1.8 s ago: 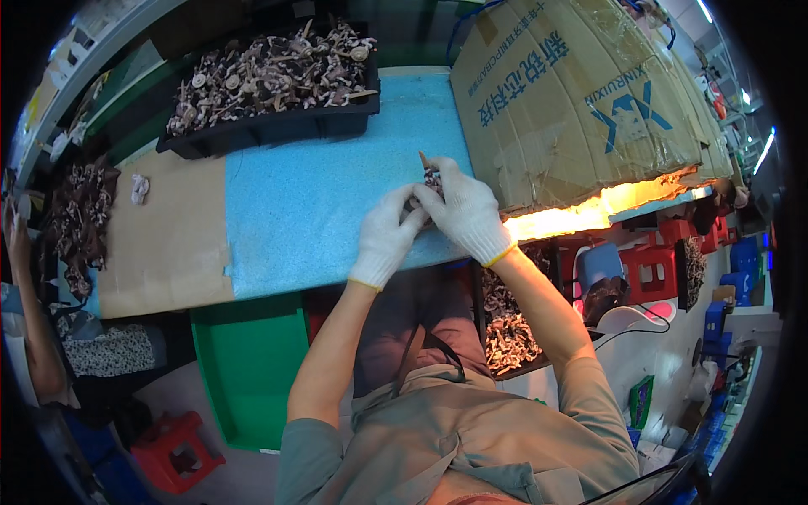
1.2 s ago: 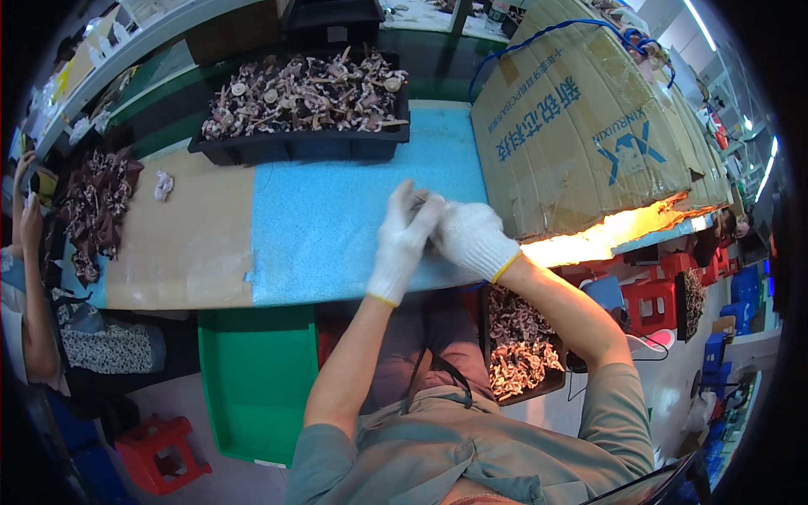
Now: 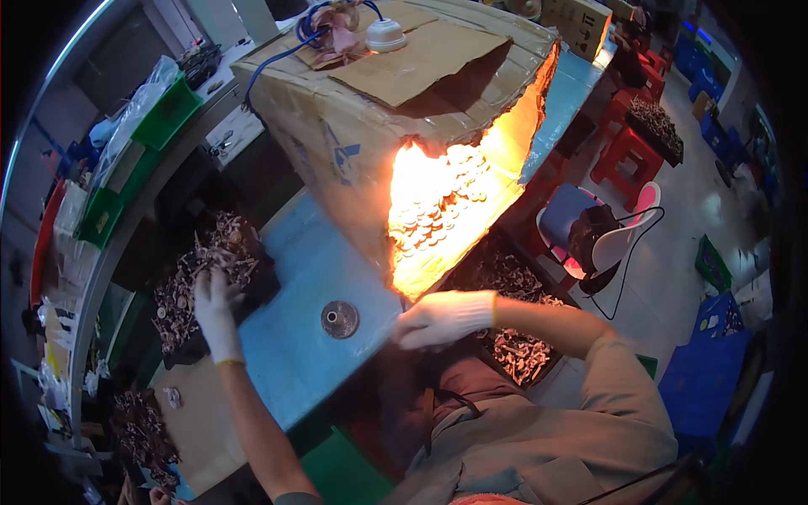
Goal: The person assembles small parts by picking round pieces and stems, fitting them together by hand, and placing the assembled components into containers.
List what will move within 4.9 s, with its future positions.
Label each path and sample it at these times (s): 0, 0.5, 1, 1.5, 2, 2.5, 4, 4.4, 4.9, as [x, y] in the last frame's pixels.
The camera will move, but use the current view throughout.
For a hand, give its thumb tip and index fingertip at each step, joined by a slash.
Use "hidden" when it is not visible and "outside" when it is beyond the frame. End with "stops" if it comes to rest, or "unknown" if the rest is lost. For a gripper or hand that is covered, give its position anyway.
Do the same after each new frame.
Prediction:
left hand: [218, 276]/[211, 273] [294, 327]/[284, 319] [296, 329]/[288, 322] [331, 324]/[326, 305] [332, 321]/[314, 305] [327, 312]/[317, 303] [344, 310]/[337, 304] [315, 289]/[315, 277] [320, 289]/[327, 279]
right hand: [401, 335]/[399, 333] [429, 178]/[435, 175] [422, 176]/[427, 177] [347, 315]/[347, 309] [352, 339]/[349, 324] [535, 310]/[532, 299] [319, 307]/[331, 292] [343, 305]/[341, 294] [350, 303]/[345, 290]

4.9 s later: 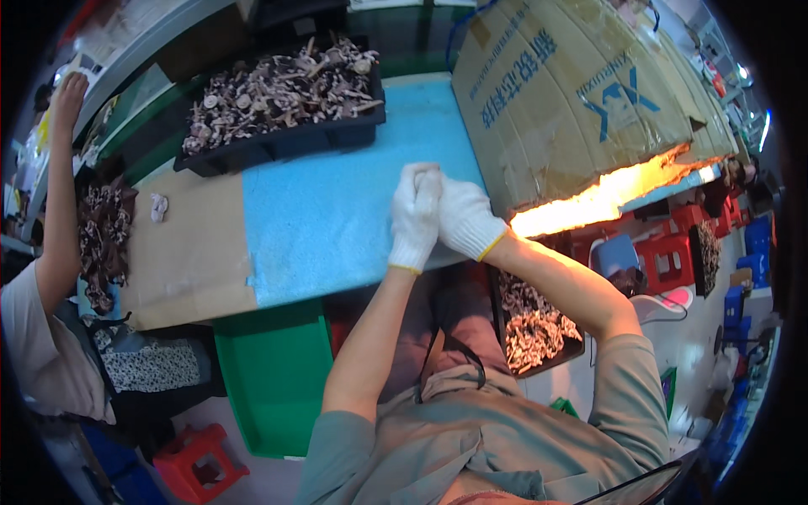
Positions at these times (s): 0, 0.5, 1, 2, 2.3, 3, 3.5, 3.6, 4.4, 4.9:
small brown figurine with stem: [421, 199] [425, 199] [436, 245] [460, 281] [457, 279] [450, 272] [444, 272] [412, 199] hidden hidden
left hand: [431, 174]/[436, 170] [403, 187]/[425, 203] [413, 224]/[439, 258] [459, 296]/[449, 303] [463, 303]/[464, 330] [448, 279]/[446, 268] [432, 277]/[434, 257] [399, 220]/[393, 202] [381, 217]/[375, 198] [401, 221]/[398, 197]
right hand: [434, 206]/[436, 192] [429, 176]/[432, 180] [440, 229]/[440, 218] [466, 267]/[465, 261] [466, 289]/[463, 278] [452, 259]/[451, 248] [451, 246]/[444, 274] [465, 235]/[446, 254] [544, 144]/[548, 141] [489, 249]/[483, 248]

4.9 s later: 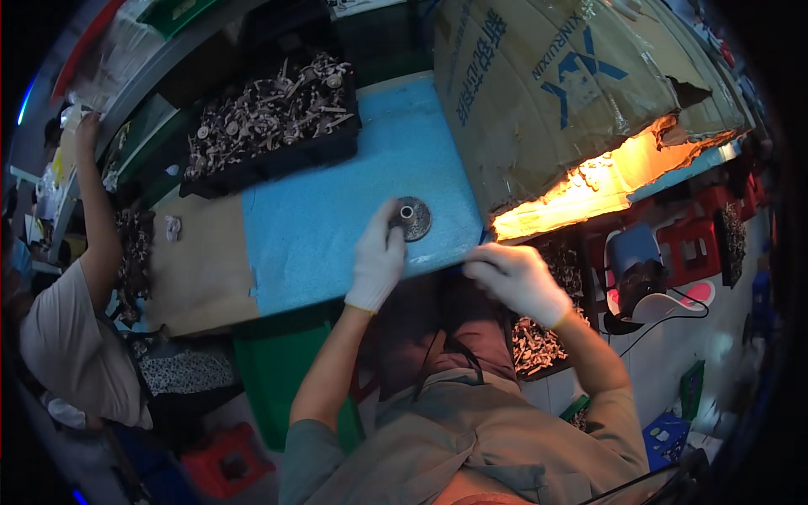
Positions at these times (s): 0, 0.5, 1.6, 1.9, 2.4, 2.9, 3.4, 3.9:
small brown figurine with stem: hidden hidden hidden hidden [398, 212] [404, 200] [409, 188] [415, 176]
left hand: [391, 227]/[387, 202] [407, 226]/[399, 200] [415, 206]/[398, 189] [417, 217]/[402, 199] [418, 216]/[405, 197] [415, 186]/[424, 179] [397, 186]/[412, 186] [371, 183]/[393, 185]
right hand: [477, 256]/[473, 254] [420, 223]/[415, 207] [590, 329]/[589, 329] [497, 291]/[485, 278] [399, 198]/[409, 178] [425, 214]/[430, 206] [415, 220]/[419, 209] [408, 176]/[412, 170]

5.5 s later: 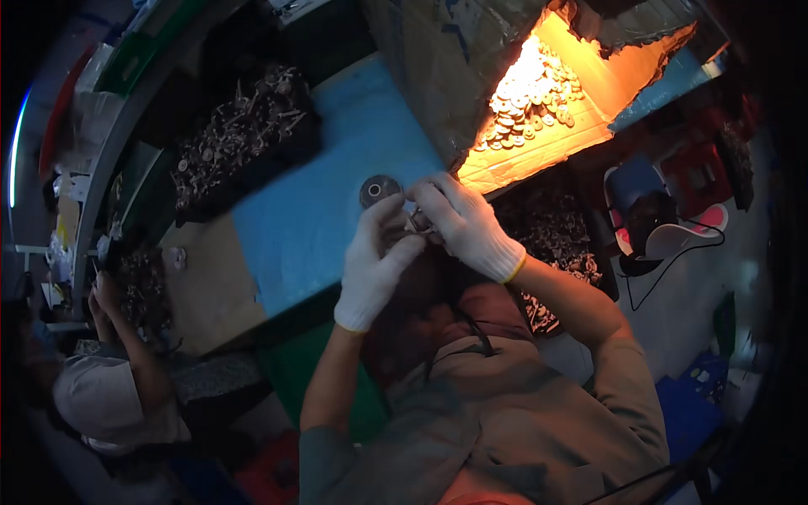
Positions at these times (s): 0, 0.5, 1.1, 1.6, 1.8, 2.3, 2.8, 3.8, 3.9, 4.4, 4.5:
left hand: [415, 234]/[400, 203] [413, 240]/[398, 216] [263, 169]/[256, 166] [334, 210]/[332, 195] [335, 207]/[333, 192] [337, 205]/[334, 192] [342, 205]/[340, 191] [370, 192]/[365, 180] [373, 188]/[363, 176] [370, 195]/[359, 183] [370, 194]/[358, 182]
right hand: [418, 195]/[415, 203] [404, 209]/[403, 206] [455, 225]/[449, 229] [523, 90]/[532, 89] [524, 87]/[530, 86] [520, 77]/[522, 72] [515, 120]/[514, 119] [388, 214]/[393, 199] [457, 247]/[456, 237] [541, 276]/[555, 263] [543, 279]/[555, 264]

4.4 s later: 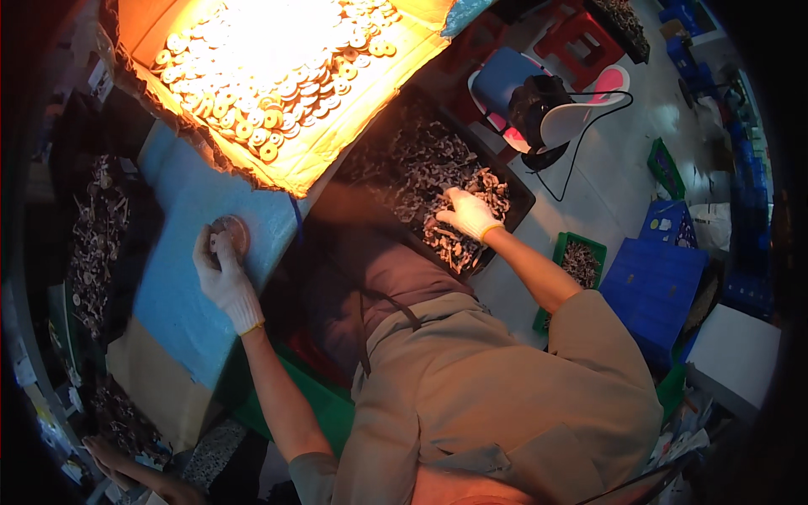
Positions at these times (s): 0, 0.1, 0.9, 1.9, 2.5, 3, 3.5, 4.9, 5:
small brown figurine with stem: hidden hidden [217, 215] hidden [236, 260] hidden hidden hidden hidden
left hand: [219, 236]/[208, 228] [218, 235]/[206, 227] [237, 232]/[218, 223] [193, 219]/[195, 201] [226, 275]/[212, 259] [134, 245]/[122, 236] [202, 261]/[190, 251] [237, 242]/[221, 222] [235, 246]/[219, 225]
right hand: [440, 214]/[450, 194] [444, 216]/[450, 195] [213, 239]/[215, 207] [233, 221]/[226, 208] [214, 230]/[234, 259] [329, 66]/[332, 56] [286, 46]/[309, 34] [219, 233]/[245, 215] [222, 236]/[253, 219]

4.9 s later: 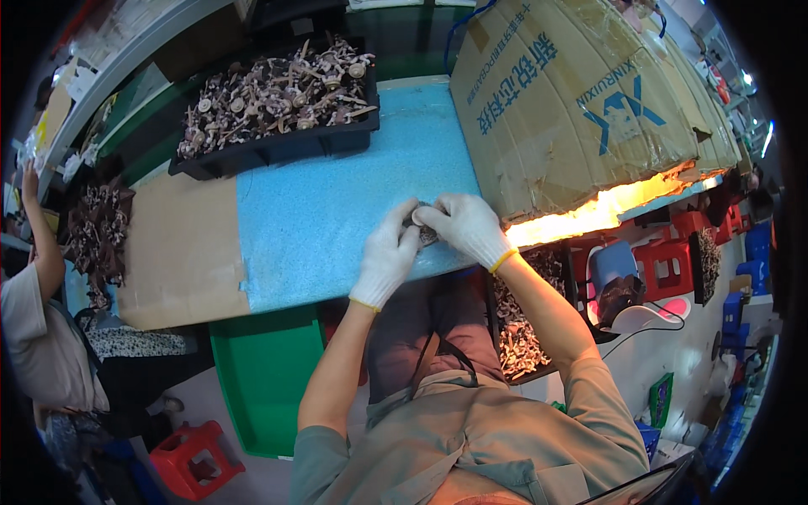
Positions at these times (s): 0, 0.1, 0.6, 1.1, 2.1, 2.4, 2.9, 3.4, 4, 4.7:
small round beige disc: [418, 216] [418, 218] [400, 211] [396, 214] [418, 218] hidden hidden hidden hidden hidden
small brown figurine with stem: hidden hidden hidden hidden [444, 193] [428, 198] [418, 201] [412, 189] [420, 193] [447, 211]
left hand: [411, 228]/[409, 202] [412, 229]/[408, 203] [404, 215]/[399, 202] [402, 213]/[390, 199] [422, 224]/[414, 205] [423, 223]/[416, 203] [428, 220]/[421, 200] [426, 182]/[405, 167] [430, 179]/[409, 165] [421, 220]/[438, 253]
right hand: [421, 211]/[440, 218] [420, 215]/[440, 226] [485, 317]/[488, 314] [526, 295]/[534, 289] [428, 204]/[445, 180] [420, 207]/[435, 189] [419, 211]/[435, 200] [424, 210]/[418, 189] [432, 211]/[421, 190] [436, 213]/[445, 217]

